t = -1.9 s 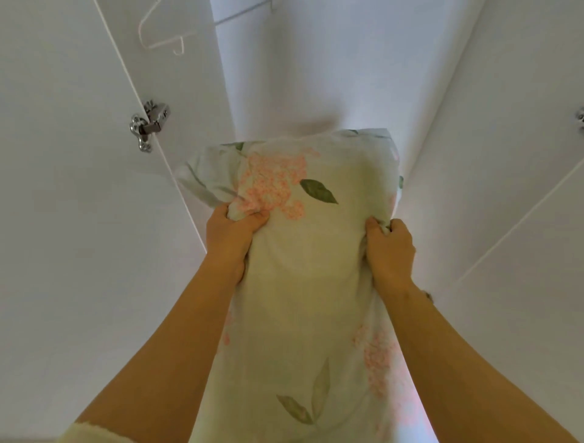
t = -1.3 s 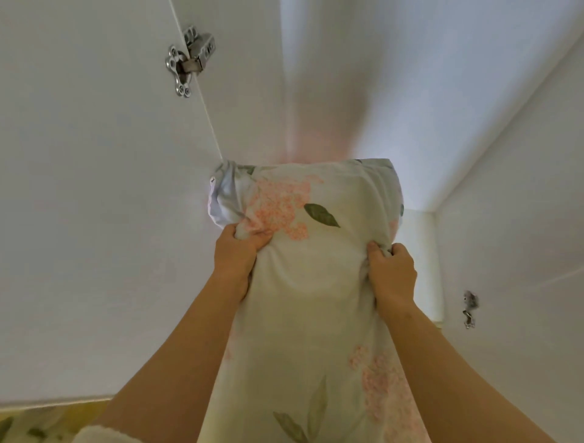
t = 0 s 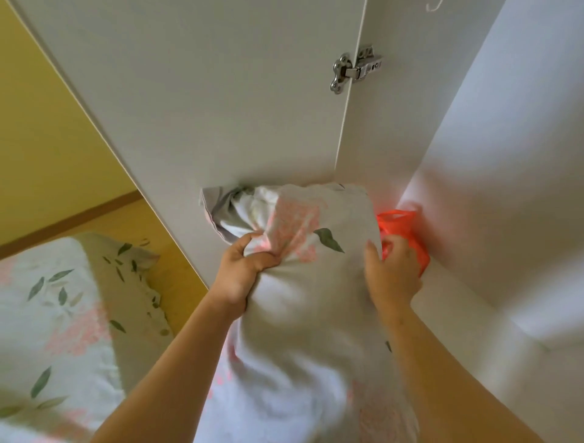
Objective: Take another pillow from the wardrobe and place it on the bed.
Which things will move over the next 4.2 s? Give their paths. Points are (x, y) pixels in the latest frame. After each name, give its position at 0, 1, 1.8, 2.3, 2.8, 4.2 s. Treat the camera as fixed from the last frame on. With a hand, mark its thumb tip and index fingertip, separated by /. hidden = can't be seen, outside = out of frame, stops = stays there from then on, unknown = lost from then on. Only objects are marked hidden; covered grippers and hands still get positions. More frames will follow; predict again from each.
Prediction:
floral pillow: (306, 320) (250, 301) (242, 285) (235, 325) (318, 417) outside
white wardrobe door: (214, 105) (214, 105) (187, 36) (192, 65) (278, 112) (504, 88)
left hand: (281, 262)/(277, 243) (207, 285)/(201, 267) (152, 175)/(143, 167) (156, 191)/(141, 215) (260, 263)/(254, 254) (580, 297)/(548, 236)
right hand: (372, 241)/(382, 240) (251, 190)/(273, 185) (246, 216)/(262, 213) (257, 252)/(266, 252) (331, 328)/(344, 321) (560, 395)/(568, 411)

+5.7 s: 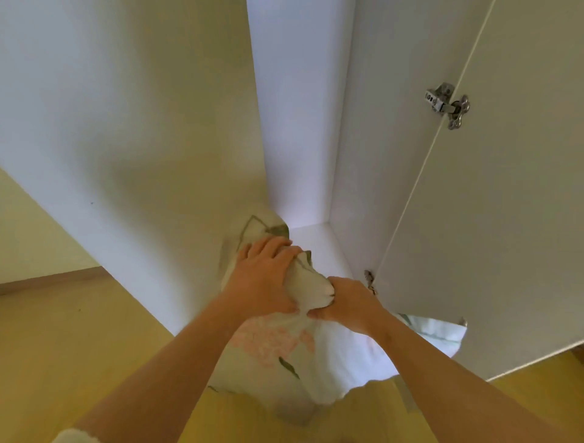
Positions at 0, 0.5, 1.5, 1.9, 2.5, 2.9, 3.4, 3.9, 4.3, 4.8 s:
floral pillow: (301, 343) (419, 380) (453, 404) (390, 402) (291, 376) (261, 343) (261, 299) (260, 272) (267, 265) (272, 272)
white wardrobe door: (506, 210) (506, 210) outside (549, 189) (424, 147) (385, 113) (354, 101) (342, 90) (342, 94) (340, 104)
left hand: (298, 309)/(298, 250) (410, 333)/(402, 310) (449, 363)/(437, 335) (383, 355)/(377, 331) (288, 331)/(279, 306) (254, 296)/(243, 279) (248, 254)/(236, 244) (250, 224)/(240, 222) (254, 220)/(243, 218) (259, 239)/(246, 233)
right hand: (303, 313)/(316, 298) (419, 305)/(441, 322) (555, 328)/(576, 341) (484, 329)/(503, 342) (358, 287)/(376, 293) (300, 240)/(311, 239) (280, 202)/(285, 196) (270, 192)/(272, 180) (269, 194)/(271, 180) (279, 253)/(263, 211)

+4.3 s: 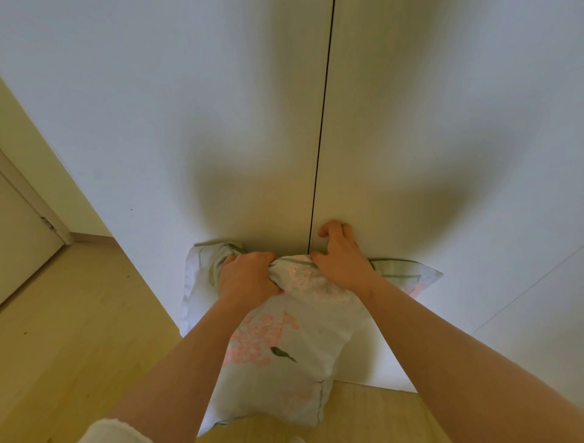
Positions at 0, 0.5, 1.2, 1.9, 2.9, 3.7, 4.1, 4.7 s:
floral pillow: (283, 338) (286, 351) (193, 433) outside outside hidden hidden hidden
white wardrobe door: (438, 155) (431, 167) (431, 167) hidden hidden hidden hidden hidden
left hand: (285, 277)/(274, 271) (282, 304)/(267, 296) (167, 406)/(138, 410) outside outside unknown
right hand: (310, 251)/(318, 234) (302, 326)/(299, 266) (191, 380)/(194, 369) outside outside unknown

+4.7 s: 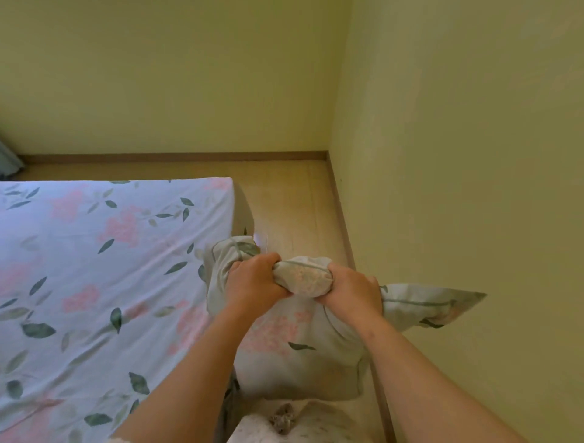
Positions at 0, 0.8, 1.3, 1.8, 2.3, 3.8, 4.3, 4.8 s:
floral pillow: (301, 329) (293, 137) (274, 98) (254, 76) (234, 60) (57, 61) outside outside
left hand: (295, 285)/(279, 278) (287, 121)/(279, 115) (268, 84)/(260, 80) (246, 69)/(238, 62) (224, 59)/(220, 54) (39, 62)/(34, 58) outside outside
right hand: (310, 281)/(328, 286) (294, 118)/(302, 116) (275, 84)/(280, 83) (252, 69)/(257, 66) (227, 55)/(233, 49) (43, 60)/(46, 51) outside outside

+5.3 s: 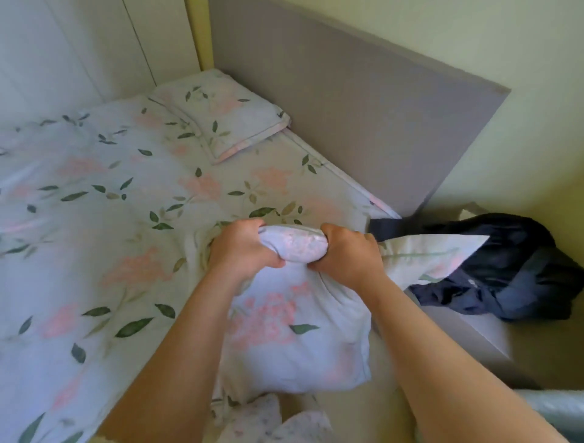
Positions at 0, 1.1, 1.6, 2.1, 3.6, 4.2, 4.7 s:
floral pillow: (297, 315) (263, 259) (260, 267) (261, 266) (303, 178) (315, 178) (321, 178)
left hand: (287, 264)/(269, 246) (255, 255)/(249, 249) (253, 269)/(228, 261) (239, 259)/(237, 263) (287, 184)/(269, 199) (309, 187)/(288, 181) (319, 188)/(304, 181)
right hand: (309, 255)/(320, 243) (271, 254)/(271, 241) (266, 268)/(283, 242) (276, 251)/(284, 240) (327, 173)/(334, 173) (342, 177)/(347, 170) (339, 181)/(345, 172)

